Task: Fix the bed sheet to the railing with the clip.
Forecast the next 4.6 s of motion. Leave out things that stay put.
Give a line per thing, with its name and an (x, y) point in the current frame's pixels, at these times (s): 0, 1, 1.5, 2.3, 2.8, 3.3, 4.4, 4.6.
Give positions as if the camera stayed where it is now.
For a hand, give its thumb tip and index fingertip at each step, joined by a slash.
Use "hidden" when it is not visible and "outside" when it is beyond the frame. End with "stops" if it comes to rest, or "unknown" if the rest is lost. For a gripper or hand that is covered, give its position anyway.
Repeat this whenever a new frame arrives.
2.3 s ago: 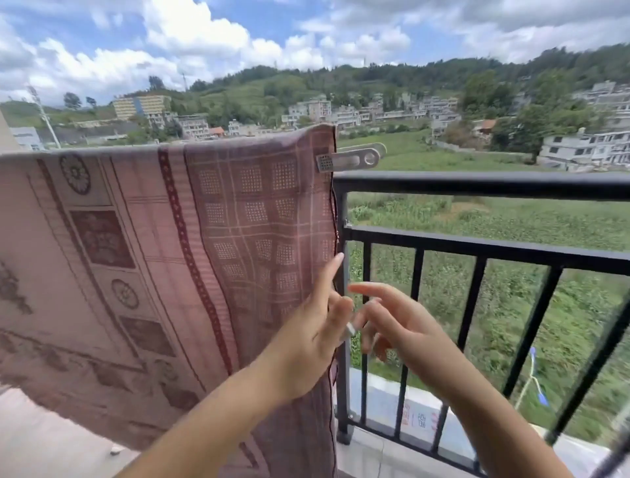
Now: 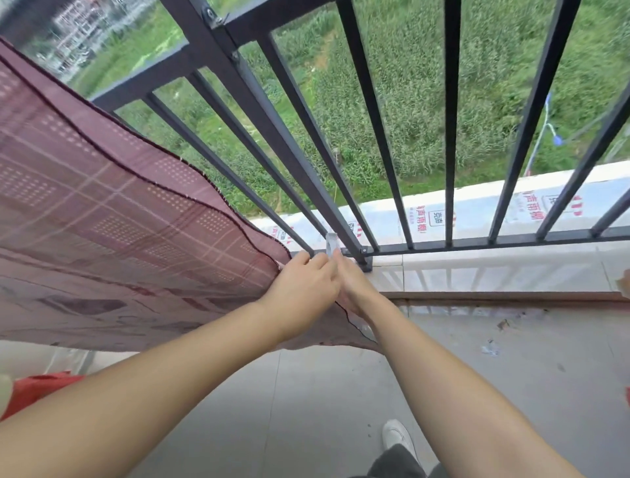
pink patterned bed sheet: (118, 241) (138, 241) (138, 238) hidden hidden (88, 188) stops
grey plastic clip: (333, 243) (341, 287) (336, 288) hidden hidden (333, 294) hidden hidden
grey plastic clip: hidden hidden hidden outside outside (495, 362) (32, 444) outside
grey plastic clip: hidden hidden hidden outside outside (419, 377) outside outside
left hand: (302, 298)/(305, 307) (307, 271)/(315, 273) (309, 275)/(318, 273) outside outside (417, 386)/(410, 370) outside/(4, 477) outside
right hand: (326, 256)/(318, 268) (350, 291)/(369, 290) (340, 306)/(344, 265) outside outside (489, 369)/(486, 341) (22, 457)/(28, 442) outside

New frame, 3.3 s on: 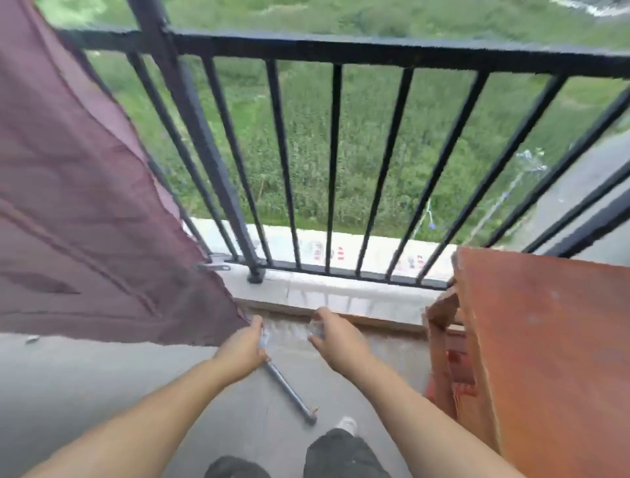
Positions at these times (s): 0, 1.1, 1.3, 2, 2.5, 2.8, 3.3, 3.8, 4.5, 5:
pink patterned bed sheet: (84, 217) (84, 217) (84, 217) (84, 217) (84, 217) outside outside outside outside outside
grey plastic clip: (316, 328) outside outside outside outside outside outside outside hidden hidden
grey plastic clip: (264, 337) outside outside outside outside outside outside outside outside outside
left hand: (261, 345)/(259, 334) outside outside outside outside outside outside outside outside outside
right hand: (310, 331)/(315, 315) outside outside outside outside outside outside outside outside outside

